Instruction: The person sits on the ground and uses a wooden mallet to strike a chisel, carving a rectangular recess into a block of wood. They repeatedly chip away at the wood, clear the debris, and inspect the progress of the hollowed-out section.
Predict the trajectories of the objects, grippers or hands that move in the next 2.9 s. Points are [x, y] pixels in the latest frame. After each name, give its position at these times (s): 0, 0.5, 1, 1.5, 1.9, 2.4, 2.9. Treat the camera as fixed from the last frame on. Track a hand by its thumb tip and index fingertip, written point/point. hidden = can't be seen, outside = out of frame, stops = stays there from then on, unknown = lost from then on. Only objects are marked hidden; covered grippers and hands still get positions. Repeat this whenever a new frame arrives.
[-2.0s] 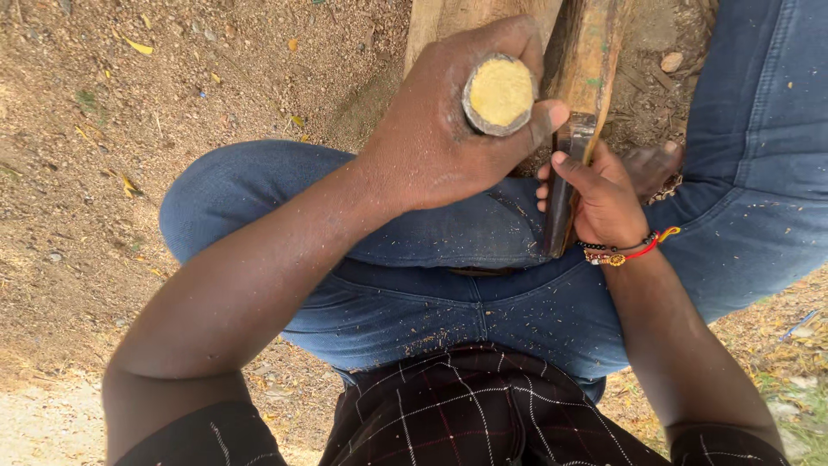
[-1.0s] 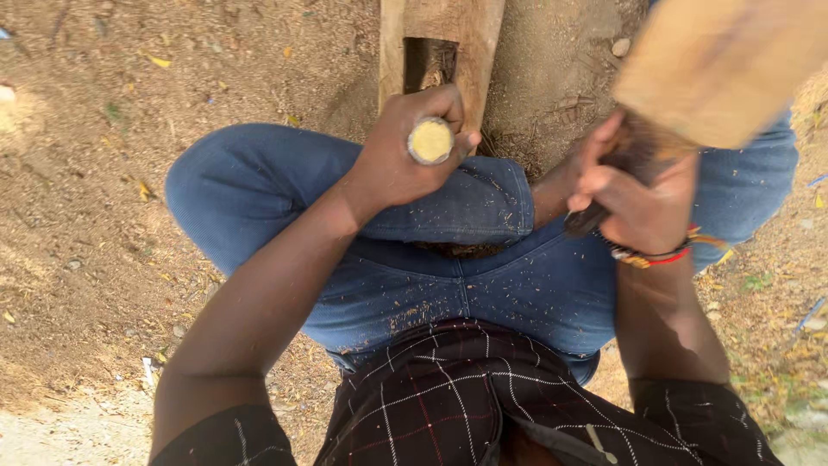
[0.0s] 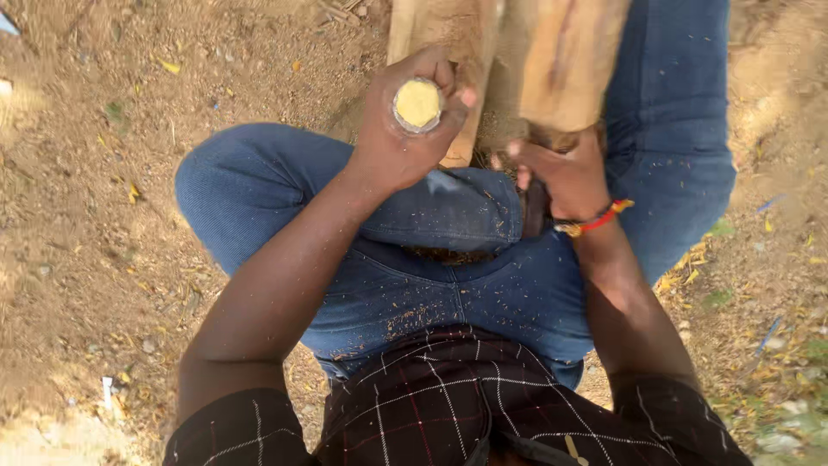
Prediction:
large chisel with yellow-ended handle: [418, 105] [460, 98] [458, 107] [449, 115] [448, 108] [439, 106] [425, 103]
wooden mallet with dark handle: [564, 91] [565, 68] [763, 119] [711, 93] [609, 110] [489, 151] [563, 140]
left hand: [469, 99]/[437, 105] [511, 94]/[473, 95] [496, 118]/[467, 111] [487, 117]/[462, 110] [475, 121]/[470, 106] [466, 119]/[457, 105] [484, 125]/[433, 106]
right hand: [524, 144]/[538, 113] [543, 129]/[540, 128] [654, 132]/[688, 110] [598, 111]/[659, 77] [564, 151]/[613, 122] [568, 180]/[590, 149] [530, 168]/[533, 174]

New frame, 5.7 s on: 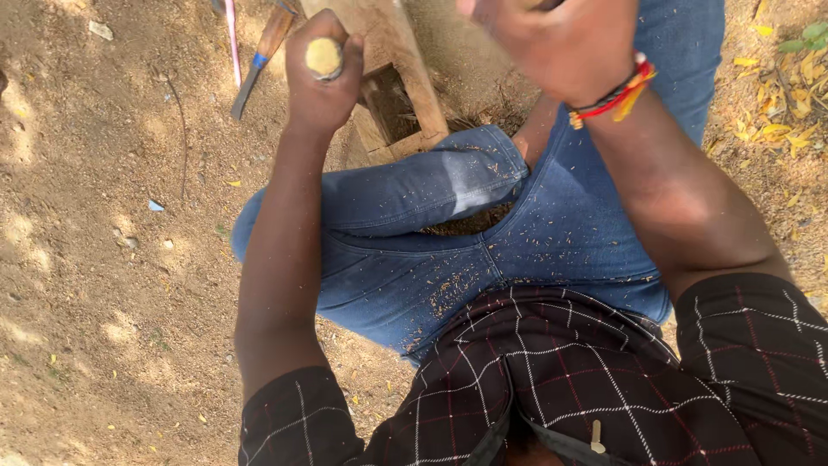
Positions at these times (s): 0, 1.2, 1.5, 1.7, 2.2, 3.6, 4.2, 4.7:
large chisel with yellow-ended handle: [325, 60] [349, 109] [343, 105] [340, 103] [306, 85] [333, 61] [377, 67] [347, 81]
wooden mallet with dark handle: [537, 5] [496, 52] [423, 34] [377, 23] [401, 35] [529, 52] [526, 40] [524, 31]
left hand: [358, 36]/[341, 58] [384, 98]/[370, 105] [379, 100]/[374, 79] [381, 95]/[372, 85] [352, 62]/[340, 65] [372, 47]/[355, 70] [403, 61]/[386, 74] [382, 72]/[365, 86]
right hand: [482, 44]/[490, 10] [458, 52]/[486, 28] unknown

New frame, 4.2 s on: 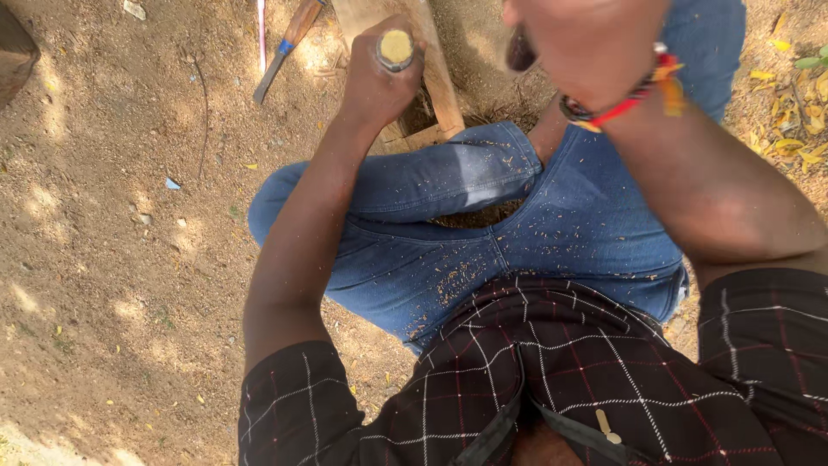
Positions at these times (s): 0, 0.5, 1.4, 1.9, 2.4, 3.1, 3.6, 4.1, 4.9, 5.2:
large chisel with yellow-ended handle: [396, 50] [365, 64] [419, 33] [384, 35] [381, 83] [377, 137] hidden hidden outside outside
wooden mallet with dark handle: [550, 27] [548, 19] [515, 12] [496, 8] [393, 64] [412, 60] [428, 90] [423, 49] outside outside
left hand: [422, 45]/[404, 58] [401, 55]/[383, 69] [439, 34]/[423, 26] [401, 42]/[385, 25] [400, 81]/[408, 75] [407, 120]/[407, 93] [405, 117]/[408, 92] [401, 88]/[386, 48] outside outside

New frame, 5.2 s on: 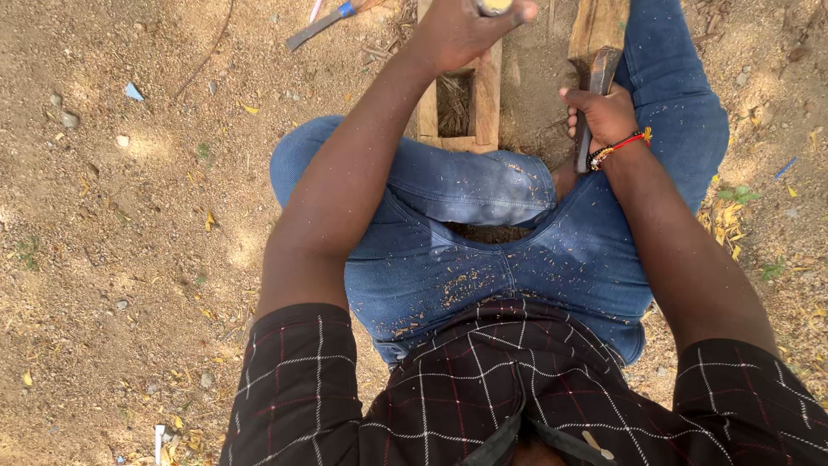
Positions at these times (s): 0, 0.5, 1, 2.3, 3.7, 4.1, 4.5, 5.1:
large chisel with yellow-ended handle: [493, 6] [506, 24] hidden [447, 37] [450, 33] [444, 23] outside [428, 32]
wooden mallet with dark handle: [599, 49] [640, 42] [741, 73] [556, 25] [534, 42] [582, 45] [578, 51] [605, 16]
right hand: [564, 95]/[576, 95] [594, 71]/[611, 66] [713, 39]/[739, 35] [563, 39]/[596, 18] [556, 91]/[587, 71] [551, 108]/[567, 101] [551, 105]/[565, 101] [550, 48]/[576, 32]

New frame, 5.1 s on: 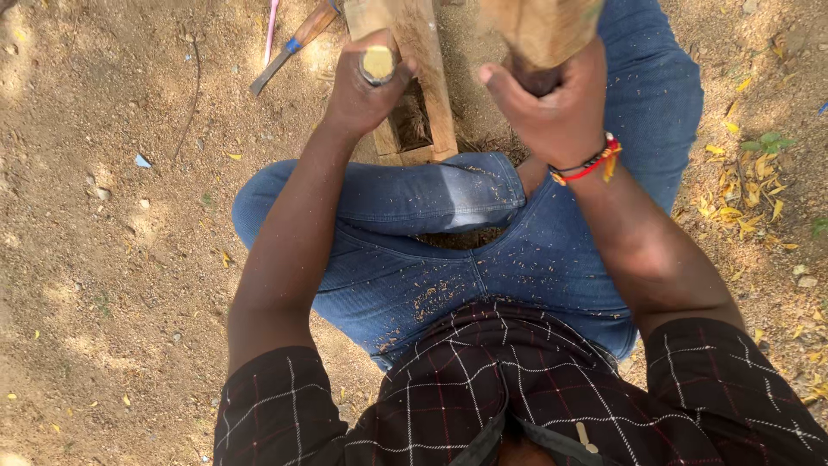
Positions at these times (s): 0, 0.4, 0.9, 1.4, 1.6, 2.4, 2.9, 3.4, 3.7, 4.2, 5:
large chisel with yellow-ended handle: [376, 66] [384, 71] [395, 82] [405, 92] [409, 96] [382, 93] [394, 100] [405, 106] [400, 80] [461, 114] [349, 69]
wooden mallet with dark handle: [541, 32] [444, 43] [435, 91] [445, 86] [493, 50] [474, 44] [440, 91] [456, 65] [506, 37] [471, 58] [489, 82]
left hand: [412, 62]/[399, 72] [408, 69]/[401, 67] [426, 113]/[419, 84] [438, 109]/[436, 89] [432, 101]/[421, 92] [414, 86]/[402, 92] [433, 126]/[434, 96] [428, 116]/[426, 100] [428, 72]/[409, 77] [484, 125]/[462, 83] [370, 39]/[374, 62]
right hand: [492, 72]/[514, 53] [488, 93]/[515, 66] [514, 119]/[524, 87] [519, 133]/[524, 93] [509, 109]/[537, 65] [510, 114]/[538, 79] [511, 134]/[515, 98] [509, 127]/[525, 94] [505, 123]/[520, 108] [498, 141]/[500, 127] [493, 138]/[501, 133]

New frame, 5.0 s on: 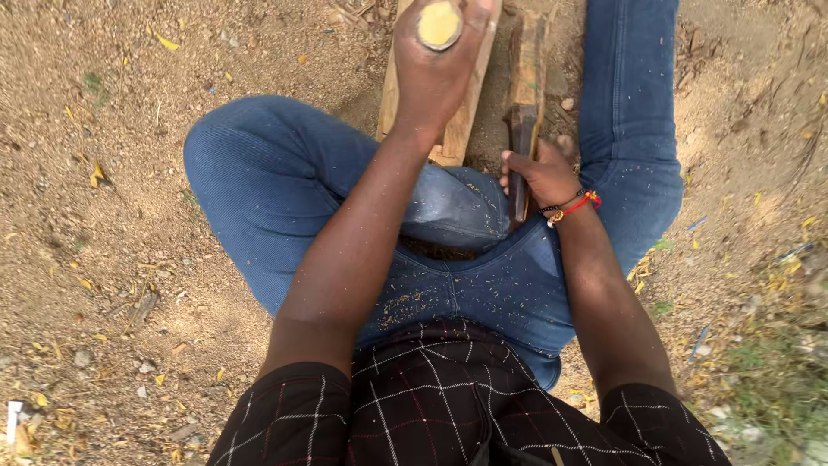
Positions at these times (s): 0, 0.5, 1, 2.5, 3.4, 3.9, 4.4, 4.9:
large chisel with yellow-ended handle: [439, 26] [429, 43] [433, 41] [501, 47] [493, 50] [520, 43] [496, 48] [511, 34]
wooden mallet with dark handle: [524, 97] [526, 91] [526, 88] [753, 99] outside outside [794, 130] [709, 42]
left hand: [487, 7]/[470, 33] [475, 19]/[448, 51] [477, 22]/[458, 51] [528, 29]/[497, 40] [519, 19]/[494, 37] [540, 37]/[508, 21] [521, 15]/[496, 31] [540, 8]/[515, 13]
right hand: [505, 155]/[511, 152] [502, 151]/[512, 147] [507, 148]/[516, 144] [652, 77]/[688, 73] outside [590, 97]/[627, 81] outside/[821, 86] [631, 95]/[682, 56]

